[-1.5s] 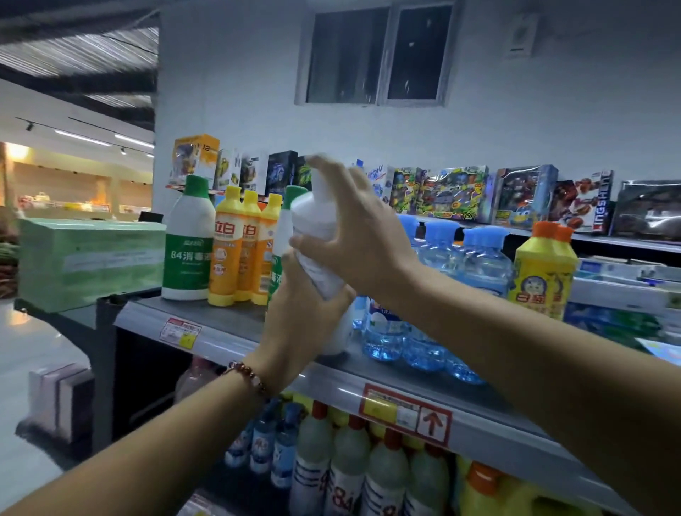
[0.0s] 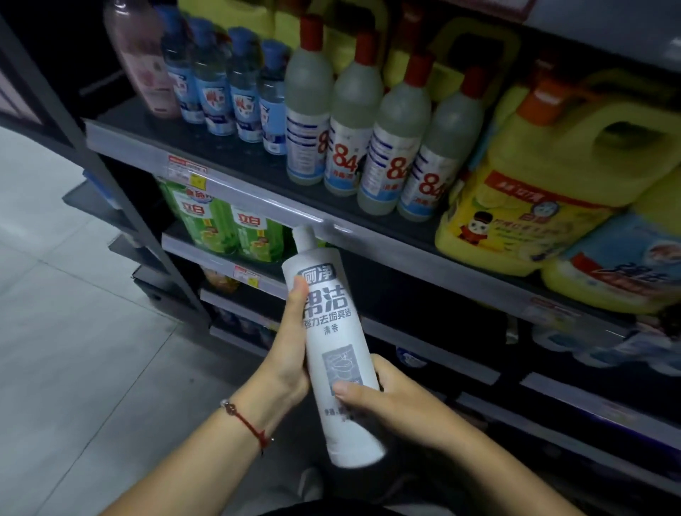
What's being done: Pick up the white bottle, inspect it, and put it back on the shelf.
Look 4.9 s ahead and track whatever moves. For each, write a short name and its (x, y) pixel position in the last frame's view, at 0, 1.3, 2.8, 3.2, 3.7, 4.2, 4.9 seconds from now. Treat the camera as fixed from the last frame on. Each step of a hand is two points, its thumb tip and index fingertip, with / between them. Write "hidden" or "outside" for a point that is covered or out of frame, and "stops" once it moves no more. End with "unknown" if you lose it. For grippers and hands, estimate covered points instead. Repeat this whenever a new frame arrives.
white toilet cleaner bottle: (334, 349) outside hidden hidden hidden hidden hidden
left hand: (313, 280)/(349, 307) outside unknown
right hand: (334, 387)/(332, 378) outside/(671, 473) unknown

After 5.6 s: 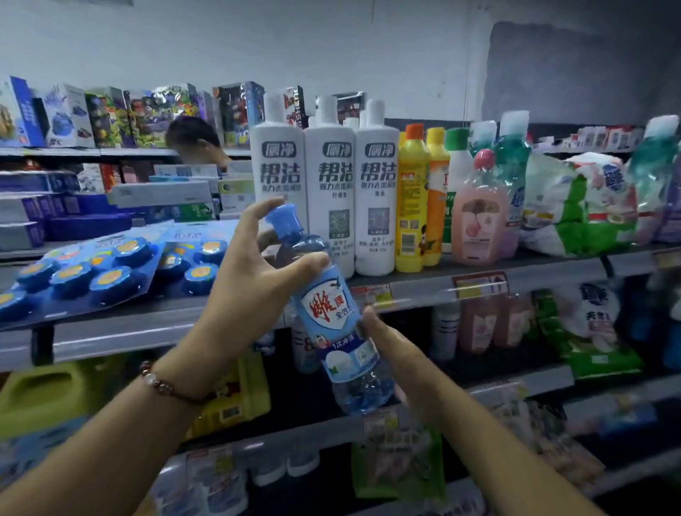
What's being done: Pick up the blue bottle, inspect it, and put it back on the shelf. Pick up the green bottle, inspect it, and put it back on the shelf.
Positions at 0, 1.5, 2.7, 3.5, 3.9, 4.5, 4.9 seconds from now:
clear blue detergent bottle: (331, 314) outside outside outside outside outside outside
left hand: (323, 258)/(293, 201) outside outside outside outside outside outside
right hand: (351, 307)/(328, 334) outside outside outside outside outside outside

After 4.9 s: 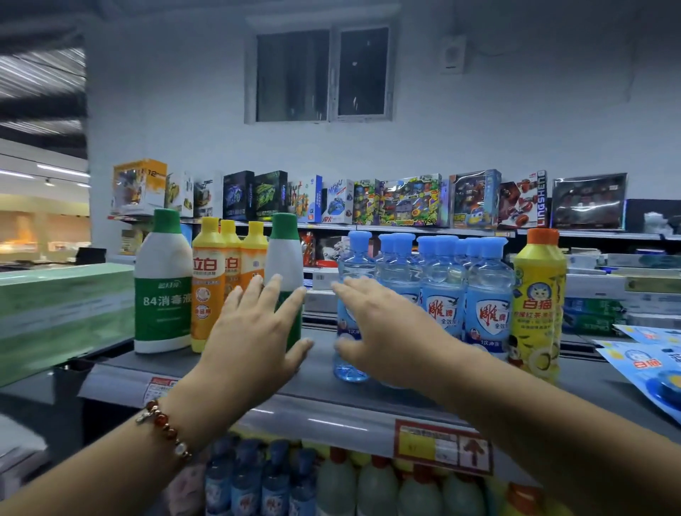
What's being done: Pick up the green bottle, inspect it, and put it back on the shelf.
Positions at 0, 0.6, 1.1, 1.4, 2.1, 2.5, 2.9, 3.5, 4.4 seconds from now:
green and white disinfectant bottle: (284, 277) (282, 290) (313, 277) (394, 493) outside hidden hidden hidden outside
left hand: (316, 336)/(304, 278) (262, 314)/(243, 266) (331, 315)/(297, 279) (375, 480)/(384, 457) outside unknown
right hand: (332, 332)/(327, 271) (258, 247)/(274, 209) (306, 229)/(335, 173) outside outside unknown

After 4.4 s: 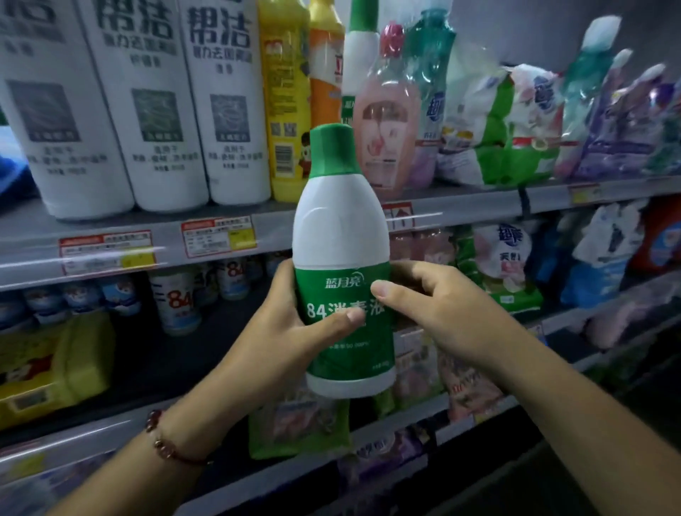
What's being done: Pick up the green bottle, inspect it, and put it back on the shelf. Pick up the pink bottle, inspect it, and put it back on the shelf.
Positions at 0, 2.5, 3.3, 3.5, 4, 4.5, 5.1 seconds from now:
green and white disinfectant bottle: (343, 266) (389, 62) (367, 106) (369, 105) (389, 192) stops
pink detergent bottle: (385, 115) (631, 176) (608, 193) (587, 200) (512, 296) (456, 396) (507, 390)
left hand: (358, 314)/(332, 260) (439, 109)/(404, 52) (414, 120)/(364, 81) (415, 128)/(363, 75) (482, 286)/(461, 286) (398, 374)/(432, 388) (505, 399)/(492, 366)
right hand: (373, 284)/(359, 276) (582, 131)/(563, 142) (567, 154)/(535, 165) (545, 164)/(514, 176) (444, 250)/(445, 259) (457, 405)/(444, 382) (490, 409)/(459, 414)

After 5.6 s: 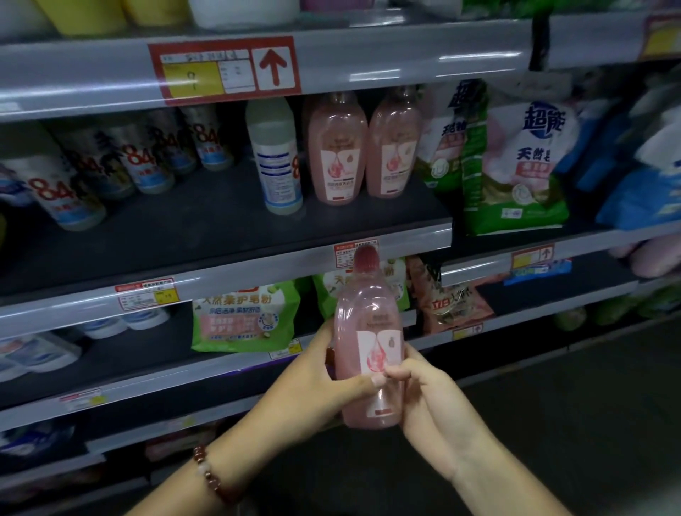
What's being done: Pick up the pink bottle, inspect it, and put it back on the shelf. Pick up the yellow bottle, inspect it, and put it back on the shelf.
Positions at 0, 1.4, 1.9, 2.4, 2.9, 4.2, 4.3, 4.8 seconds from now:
pink detergent bottle: (368, 340) (353, 169) (348, 182) stops
yellow dish soap bottle with orange cap: (83, 16) (83, 16) (83, 16) (83, 16) (83, 16) (44, 60) outside outside
left hand: (390, 377)/(369, 314) (353, 204)/(326, 161) (341, 243)/(327, 193) (263, 166)/(236, 81) unknown
right hand: (384, 373)/(368, 338) (349, 213)/(351, 182) (362, 257)/(364, 191) (315, 171)/(283, 64) unknown

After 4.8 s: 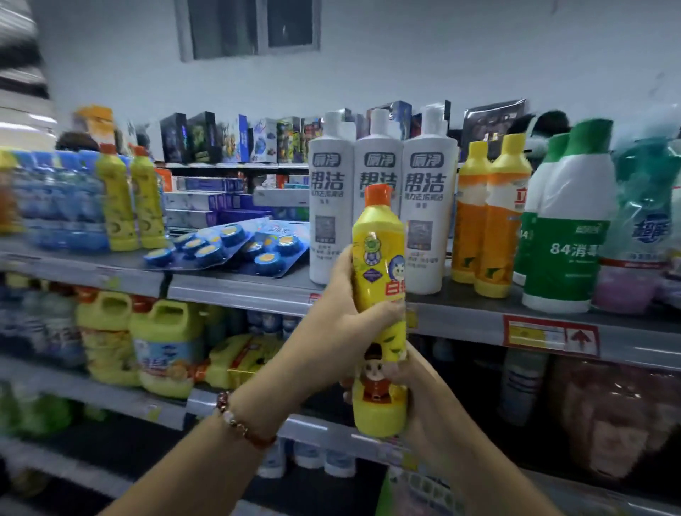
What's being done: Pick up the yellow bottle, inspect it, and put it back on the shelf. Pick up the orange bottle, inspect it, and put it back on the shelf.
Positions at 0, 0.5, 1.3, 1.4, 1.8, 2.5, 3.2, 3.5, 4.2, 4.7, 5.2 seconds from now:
yellow dish soap bottle with orange cap: (379, 311) (132, 243) (149, 206) (155, 205) (150, 204) (144, 214) stops
orange dish soap bottle with yellow cap: (503, 218) (503, 218) (503, 218) (503, 218) (503, 218) (503, 218) (499, 223) (490, 216) (325, 305) (74, 454) outside
left hand: (404, 300)/(389, 256) (109, 261)/(104, 223) (122, 226)/(120, 181) (126, 228)/(127, 190) (120, 223)/(126, 197) (232, 221)/(247, 187) (453, 237)/(455, 194) (469, 246)/(478, 191) (337, 330)/(334, 284) (20, 428)/(67, 439) outside
right hand: (367, 382)/(352, 332) (80, 272)/(80, 248) (110, 236)/(131, 224) (114, 233)/(136, 224) (117, 234)/(138, 224) (243, 215)/(260, 175) (485, 173)/(507, 134) (468, 188)/(484, 136) (288, 252)/(325, 213) outside/(36, 487) outside

